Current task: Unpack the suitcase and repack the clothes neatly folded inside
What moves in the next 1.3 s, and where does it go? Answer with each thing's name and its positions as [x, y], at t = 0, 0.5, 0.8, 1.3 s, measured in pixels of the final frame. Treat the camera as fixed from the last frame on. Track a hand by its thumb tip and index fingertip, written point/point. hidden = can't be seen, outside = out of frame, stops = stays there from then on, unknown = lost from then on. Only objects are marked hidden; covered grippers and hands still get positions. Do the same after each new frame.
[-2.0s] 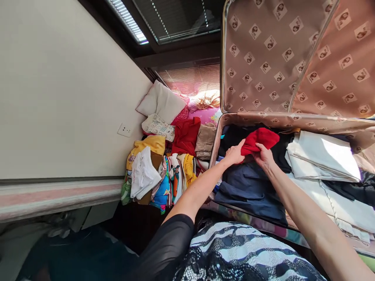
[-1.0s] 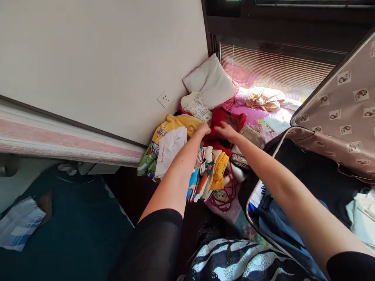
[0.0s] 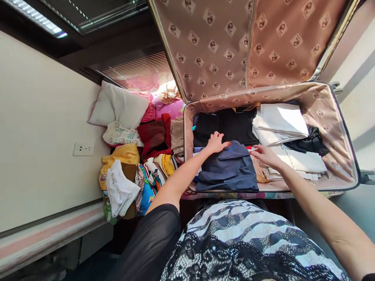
navy folded garment: [227, 167] [227, 171] [228, 176] [221, 182]
left hand: [228, 144]/[224, 136] [224, 175]/[229, 174] [224, 181]/[231, 170] [216, 181]/[211, 179]
right hand: [249, 151]/[248, 149] [242, 169]/[237, 150] [243, 183]/[237, 184] [235, 188]/[227, 183]

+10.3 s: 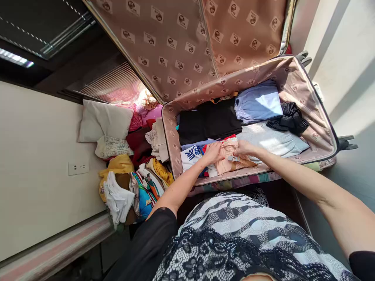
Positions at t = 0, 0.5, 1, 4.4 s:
peach, white and red clothes bundle: [227, 155] [226, 153] [227, 158] [178, 187]
white shirt with blue characters: [192, 158] [192, 158] [192, 158] [202, 156]
left hand: [223, 158]/[224, 144] [224, 157]/[223, 139] [223, 160]/[226, 152] [177, 185]/[176, 181]

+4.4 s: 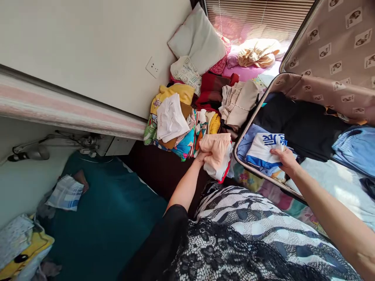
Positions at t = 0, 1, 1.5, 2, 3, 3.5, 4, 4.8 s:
peach, white and red clothes bundle: [217, 154] [221, 161] [221, 161] hidden hidden hidden hidden hidden
white shirt with blue characters: [265, 149] [211, 140] [213, 136] stops
lavender-blue folded shorts: [249, 142] [249, 142] [249, 142] [263, 153] [257, 156] stops
black garment with teal tag: [275, 114] [275, 114] [275, 114] [275, 114] [275, 114] [275, 114] [271, 113] [368, 92]
black, white and blue folded clothes: [316, 131] [316, 131] [316, 131] [316, 131] [316, 126] [311, 125] [311, 126] [311, 143]
left hand: [218, 152]/[217, 147] [203, 150]/[203, 144] [232, 145]/[236, 141] [265, 148]/[273, 145] [250, 158]/[263, 153] [287, 141]/[286, 139] [273, 129]/[271, 115] [326, 118]/[360, 105]
right hand: [269, 152]/[271, 147] [217, 140]/[216, 135] [289, 147]/[288, 143] [269, 156]/[267, 150] [291, 141]/[294, 129] [301, 137]/[299, 133] [306, 132]/[305, 133] [289, 144]/[288, 134]

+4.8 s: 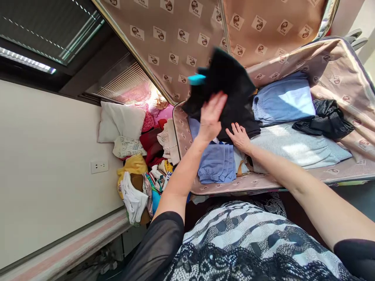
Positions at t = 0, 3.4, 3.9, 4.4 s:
black garment with teal tag: [220, 86] [157, 153] stops
black, white and blue folded clothes: [243, 125] [157, 177] stops
blue fleece garment: [196, 129] [196, 129] [203, 118] [212, 105]
left hand: [217, 117]/[224, 96] [171, 176]/[171, 169] unknown
right hand: [232, 136]/[227, 129] [203, 125]/[203, 116] unknown

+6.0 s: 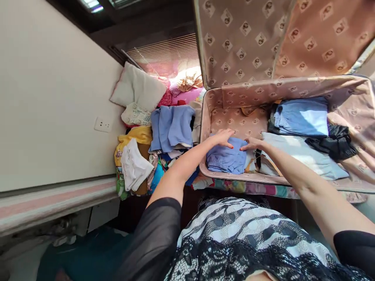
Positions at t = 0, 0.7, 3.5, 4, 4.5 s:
lavender-blue folded shorts: [226, 157] [226, 157] [175, 143] stops
light blue and dark folded pants stack: [301, 117] [301, 117] [262, 74] [139, 140] [139, 143]
left hand: [236, 131]/[229, 123] [246, 136]/[243, 133] [256, 75]/[250, 81] [132, 149]/[136, 151] [152, 155]/[147, 155]
right hand: [238, 149]/[241, 144] [273, 152]/[273, 149] [263, 186]/[257, 178] [262, 181]/[255, 176] [278, 174]/[274, 162]

